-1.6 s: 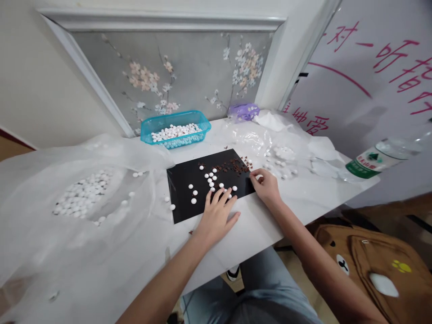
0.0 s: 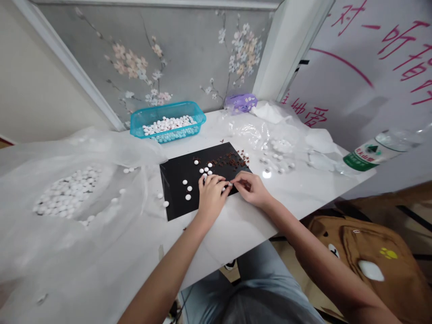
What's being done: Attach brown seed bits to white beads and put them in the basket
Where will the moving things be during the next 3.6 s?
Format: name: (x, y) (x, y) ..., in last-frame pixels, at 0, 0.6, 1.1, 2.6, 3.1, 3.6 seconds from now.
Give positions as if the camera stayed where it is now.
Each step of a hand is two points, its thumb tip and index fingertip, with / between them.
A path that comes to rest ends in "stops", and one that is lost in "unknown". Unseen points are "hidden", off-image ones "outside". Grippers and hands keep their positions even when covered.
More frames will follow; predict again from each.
left hand: (230, 186)/(230, 186) (230, 185)/(230, 186) (229, 186)/(228, 183) (233, 200)/(233, 201) (232, 201)/(230, 194) (232, 202)/(229, 197)
right hand: (235, 184)/(232, 186) (235, 185)/(235, 188) (249, 168)/(246, 161) (242, 181)/(240, 183) (236, 195)/(233, 198) (238, 200)/(233, 201)

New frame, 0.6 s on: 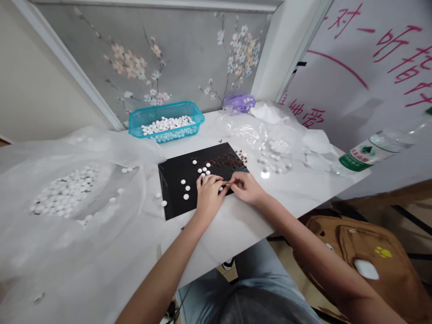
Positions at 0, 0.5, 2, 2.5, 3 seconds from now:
left hand: (227, 185)/(227, 186) (227, 186)/(226, 183) (230, 200)/(231, 200) (229, 201)/(227, 194) (230, 202)/(226, 196)
right hand: (232, 185)/(232, 188) (247, 168)/(244, 162) (240, 181)/(238, 183) (234, 195)/(231, 198) (235, 200)/(230, 200)

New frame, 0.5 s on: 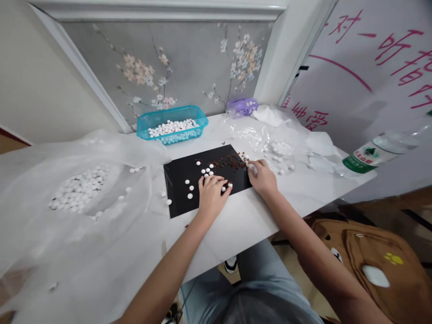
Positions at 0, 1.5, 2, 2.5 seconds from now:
left hand: (229, 185)/(229, 183) (233, 199)/(233, 200) (232, 200)/(230, 193) (232, 201)/(229, 196)
right hand: (250, 169)/(246, 163) (242, 181)/(240, 183) (236, 195)/(234, 197) (238, 199)/(233, 200)

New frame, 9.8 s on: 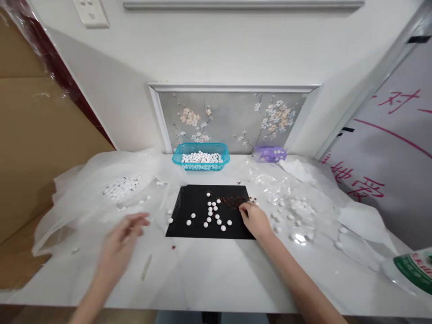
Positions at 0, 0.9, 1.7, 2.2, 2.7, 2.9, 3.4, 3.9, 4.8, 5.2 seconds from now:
white bead: hidden (203, 223) (205, 225) (205, 224) (210, 231) (212, 231) (203, 220) hidden hidden hidden
left hand: (144, 228)/(144, 222) (203, 228)/(201, 223) (204, 231)/(204, 227) (203, 231)/(206, 226) (206, 238)/(212, 234) (208, 236)/(213, 232) (201, 223)/(200, 220) (192, 219)/(187, 212) (169, 210)/(168, 206) (174, 211)/(172, 210)
right hand: (243, 209)/(239, 212) (215, 219)/(224, 216) (211, 221)/(220, 222) (209, 222)/(203, 224) (212, 228)/(209, 228) (214, 228)/(212, 225) (227, 208)/(227, 213) (238, 201)/(237, 207) stops

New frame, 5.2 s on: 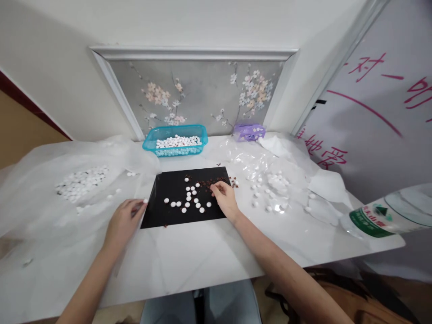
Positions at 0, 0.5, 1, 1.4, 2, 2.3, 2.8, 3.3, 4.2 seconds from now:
handful of white beads: hidden hidden hidden (184, 196) (165, 197) (131, 198) (149, 200) (153, 200) (157, 198)
left hand: (146, 204)/(145, 204) (172, 203)/(171, 195) (198, 208)/(191, 188) (188, 196)/(188, 192) (172, 194)/(171, 197) (135, 188)/(131, 188) (149, 189)/(149, 186) (149, 191)/(156, 185) (148, 188)/(158, 182)

